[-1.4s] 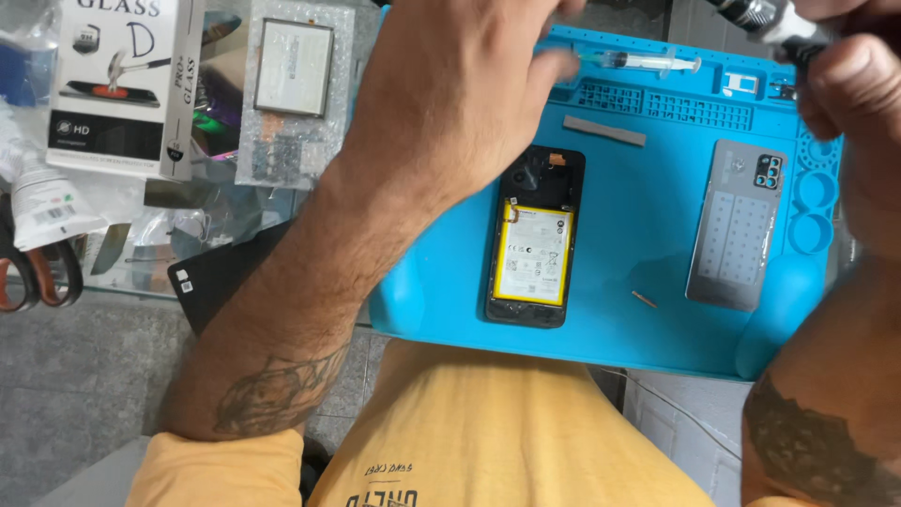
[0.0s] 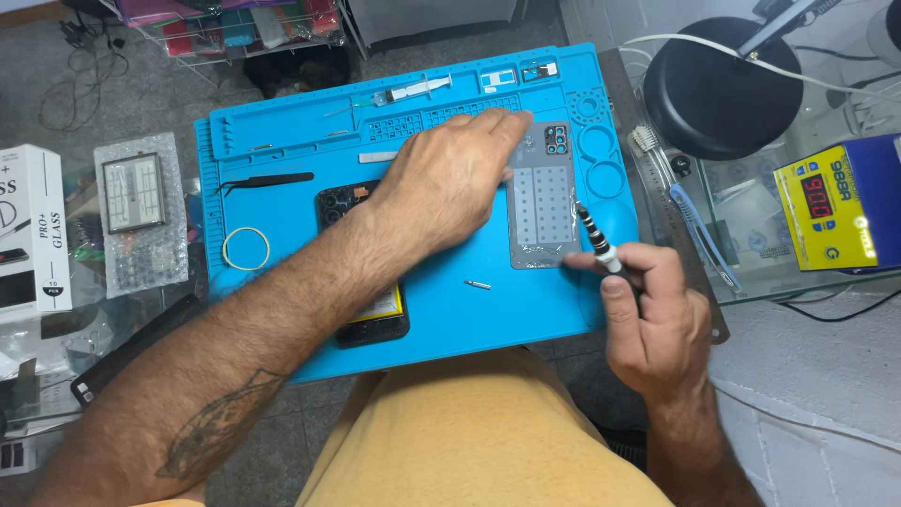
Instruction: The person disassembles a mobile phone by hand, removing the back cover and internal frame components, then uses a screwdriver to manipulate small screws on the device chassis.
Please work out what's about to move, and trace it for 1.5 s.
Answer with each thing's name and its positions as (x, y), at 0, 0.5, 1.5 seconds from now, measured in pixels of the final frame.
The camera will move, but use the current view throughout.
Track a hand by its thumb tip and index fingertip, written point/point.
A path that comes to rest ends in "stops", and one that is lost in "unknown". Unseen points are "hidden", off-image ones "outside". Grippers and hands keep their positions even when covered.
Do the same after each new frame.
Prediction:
black and white precision screwdriver: (605, 253) (592, 258) (624, 259)
silver phone back cover: (542, 196) (542, 196) (182, 311)
left hand: (495, 167)/(516, 130) (528, 161)/(518, 96) (155, 228)/(187, 194)
right hand: (618, 270)/(615, 258) (597, 275)/(602, 257) (613, 273)/(592, 279)

